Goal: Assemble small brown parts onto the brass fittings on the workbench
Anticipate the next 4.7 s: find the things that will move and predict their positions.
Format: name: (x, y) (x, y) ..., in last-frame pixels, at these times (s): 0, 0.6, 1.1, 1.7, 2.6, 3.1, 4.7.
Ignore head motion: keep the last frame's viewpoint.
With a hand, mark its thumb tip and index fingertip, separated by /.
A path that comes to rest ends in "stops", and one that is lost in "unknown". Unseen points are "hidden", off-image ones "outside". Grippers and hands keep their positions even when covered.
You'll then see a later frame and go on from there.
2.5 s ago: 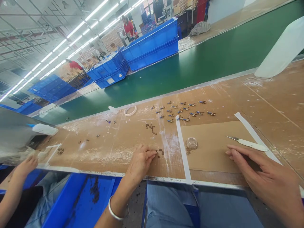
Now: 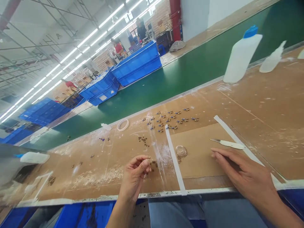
brass fitting with blue handle: hidden hidden hidden hidden (148, 173) (148, 173) (158, 183)
small brown disc: (150, 160) (170, 151) (180, 145) (182, 144) (145, 172) (146, 173) hidden
left hand: (148, 160)/(147, 158) (168, 152)/(168, 151) (177, 147)/(178, 149) (181, 146)/(181, 149) (147, 174)/(144, 174) (146, 174)/(145, 175) (155, 183)/(155, 184)
right hand: (219, 156)/(213, 150) (223, 153)/(215, 148) (223, 152)/(216, 147) (225, 153)/(218, 146) (222, 156)/(216, 150) (222, 155)/(215, 150) (216, 186)/(208, 178)

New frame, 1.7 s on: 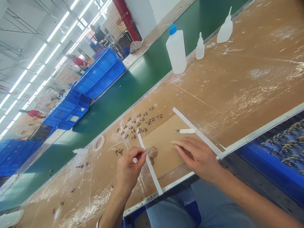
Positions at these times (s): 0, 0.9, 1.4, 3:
brass fitting with blue handle: hidden (125, 191) (125, 191) (131, 200)
small brown disc: (147, 150) (124, 191) (126, 190) hidden
left hand: (146, 153)/(147, 155) (125, 193)/(124, 192) (126, 192)/(127, 193) (128, 202)/(131, 202)
right hand: (179, 146)/(172, 143) (178, 150)/(172, 146) (178, 149)/(173, 145) (174, 183)/(168, 177)

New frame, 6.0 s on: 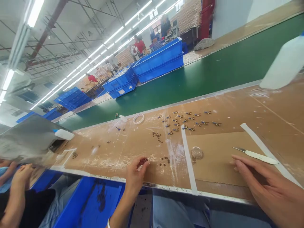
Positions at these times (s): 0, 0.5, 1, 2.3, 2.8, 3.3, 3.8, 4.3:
brass fitting with blue handle: (161, 162) (161, 162) (161, 162) (161, 162) (161, 162) (161, 162) (164, 164) (186, 186)
small brown disc: (149, 160) (179, 149) (196, 145) (159, 161) (160, 161) (160, 161) hidden hidden
left hand: (148, 161)/(147, 158) (179, 153)/(177, 150) (193, 145)/(195, 148) (160, 163)/(157, 163) (159, 163)/(159, 164) (160, 163)/(160, 164) (163, 165)/(162, 165) (183, 186)/(181, 185)
right hand: (236, 164)/(234, 156) (241, 160)/(234, 154) (244, 160)/(237, 153) (242, 162)/(236, 155) (242, 162)/(237, 155) (242, 161)/(237, 155) (249, 172)/(240, 164) (196, 190)/(191, 190)

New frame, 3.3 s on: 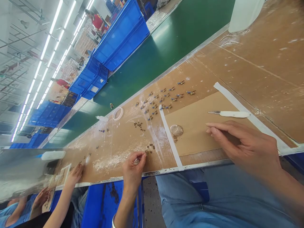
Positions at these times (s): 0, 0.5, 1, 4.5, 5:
brass fitting with blue handle: (146, 153) (147, 156) (164, 175) hidden hidden
small brown disc: hidden hidden hidden (133, 137) (162, 135)
left hand: (145, 154)/(146, 155) (145, 158)/(145, 157) (162, 176)/(161, 174) (133, 138)/(134, 135) (160, 138)/(162, 136)
right hand: (214, 129)/(208, 125) (219, 141)/(209, 135) (173, 178)/(168, 178) (223, 128)/(217, 120) (226, 124)/(217, 118)

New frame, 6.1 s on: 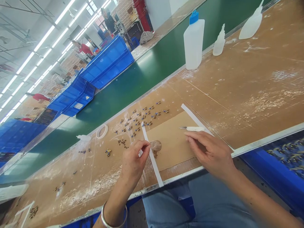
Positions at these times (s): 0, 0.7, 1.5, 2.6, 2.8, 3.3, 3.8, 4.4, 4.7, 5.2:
brass fitting with blue handle: (133, 172) (133, 172) (135, 173) (138, 177) (150, 187) (158, 196) (160, 197) (157, 198) (161, 205) (157, 202)
small brown disc: (151, 143) (129, 173) (132, 172) hidden hidden hidden hidden hidden hidden hidden
left hand: (148, 145)/(150, 147) (130, 175)/(130, 175) (133, 173)/(132, 175) (134, 182)/(135, 180) (144, 196)/(145, 193) (148, 209)/(152, 207) (149, 208)/(154, 210) (146, 213)/(151, 211) outside/(158, 219) (148, 218)/(151, 213)

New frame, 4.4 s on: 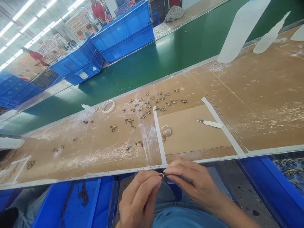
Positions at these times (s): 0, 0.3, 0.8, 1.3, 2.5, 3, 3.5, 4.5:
brass fitting with blue handle: (161, 175) (166, 181) (163, 178) (164, 178) (158, 90) (144, 95) stops
left hand: (156, 183)/(164, 182) (160, 199)/(168, 190) (158, 187)/(165, 184) (160, 185)/(168, 185) (160, 90)/(159, 92) (127, 108)/(127, 110) (119, 138)/(122, 138) (128, 151)/(130, 143)
right hand: (170, 176)/(164, 174) (172, 178)/(166, 175) (173, 178)/(166, 176) (172, 180)/(166, 179) (199, 136)/(192, 131) (198, 138)/(193, 132) stops

